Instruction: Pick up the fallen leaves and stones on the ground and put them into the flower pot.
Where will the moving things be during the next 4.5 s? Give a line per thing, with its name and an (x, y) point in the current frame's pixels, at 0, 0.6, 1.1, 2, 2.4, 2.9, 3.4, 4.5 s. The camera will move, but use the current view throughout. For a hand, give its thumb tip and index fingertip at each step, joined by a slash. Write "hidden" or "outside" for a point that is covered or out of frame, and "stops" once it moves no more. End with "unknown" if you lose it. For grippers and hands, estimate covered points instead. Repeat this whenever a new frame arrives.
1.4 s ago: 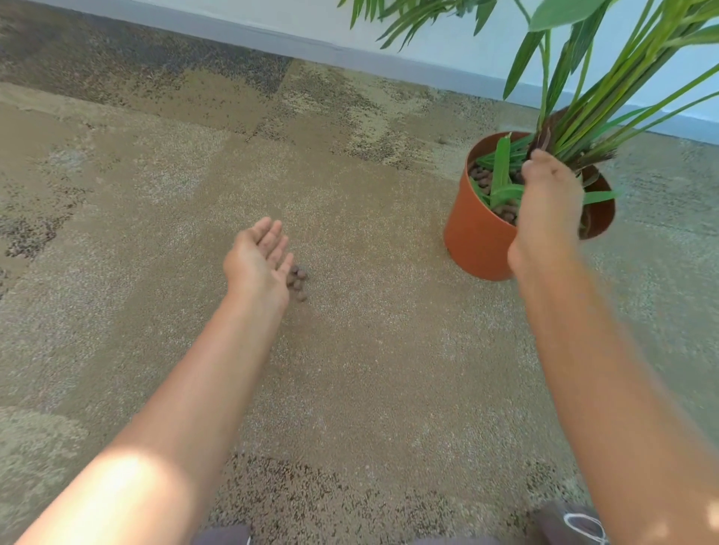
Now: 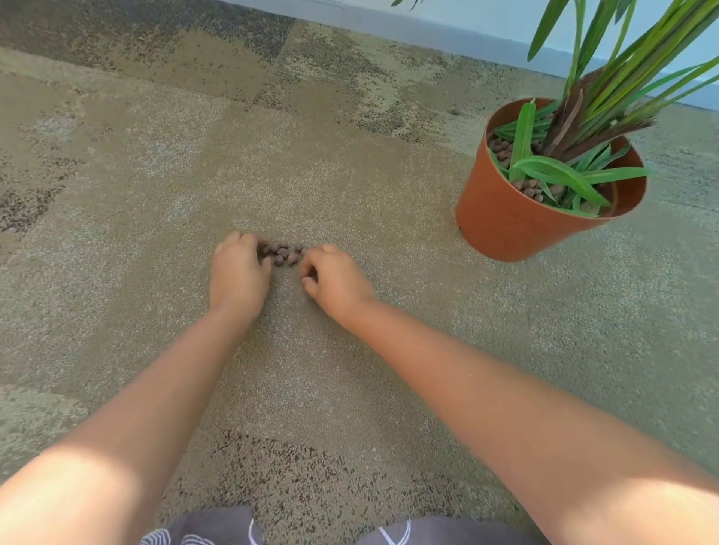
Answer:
handful of brown pebbles: (282, 254) (334, 274) (357, 281) (375, 295) (373, 301) (375, 300) (384, 314) (378, 310)
left hand: (264, 256)/(260, 238) (308, 237)/(307, 230) (292, 261)/(276, 236) (333, 248)/(334, 225) (280, 250)/(289, 248) (284, 253)/(290, 254) (405, 289)/(412, 284) (301, 268)/(294, 261)
right hand: (306, 276)/(303, 273) (336, 247)/(320, 248) (361, 254)/(341, 252) (388, 271)/(362, 264) (391, 274)/(363, 270) (397, 274)/(364, 271) (392, 284)/(375, 276) (395, 276)/(365, 274)

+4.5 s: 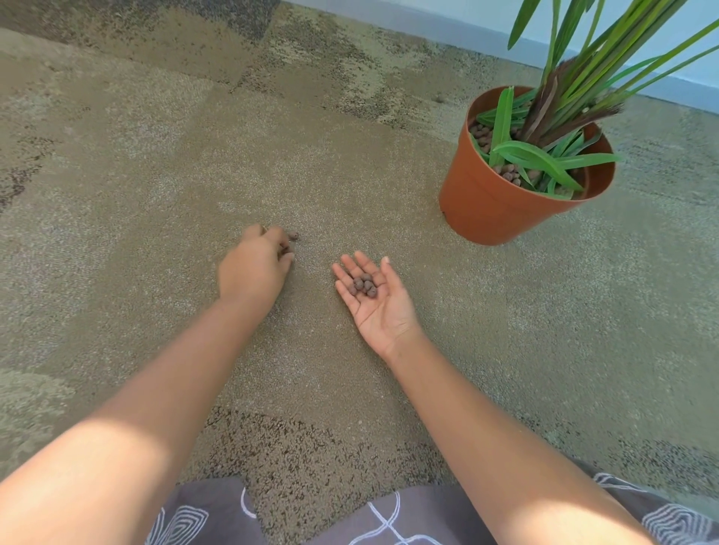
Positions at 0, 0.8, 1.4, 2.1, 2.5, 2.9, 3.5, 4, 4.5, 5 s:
handful of brown pebbles: (364, 285) (368, 286) (372, 284) (537, 155) hidden hidden hidden hidden hidden hidden
small brown pebble: hidden hidden (275, 240) (270, 237) (273, 238) (301, 246) (346, 258) (371, 275) (371, 275) (374, 279)
small brown pebble: (283, 251) (296, 231) (294, 281) (294, 281) (294, 281) (294, 281) (294, 281) (294, 281) (329, 271) (364, 261)
left hand: (289, 250)/(281, 243) (303, 225)/(299, 210) (271, 239)/(271, 232) (273, 239)/(273, 219) (265, 233)/(269, 214) (280, 244)/(286, 225) (361, 260)/(356, 247) (287, 241)/(291, 240) (289, 269)/(294, 268) (371, 264)/(377, 256)
right hand: (380, 257)/(351, 256) (367, 262)/(351, 257) (375, 260)/(357, 255) (530, 154)/(532, 148) (499, 151)/(524, 128) (386, 237)/(359, 241) (374, 253)/(355, 248) (367, 262)/(359, 248) (384, 249)/(361, 250) (372, 252)/(355, 246)

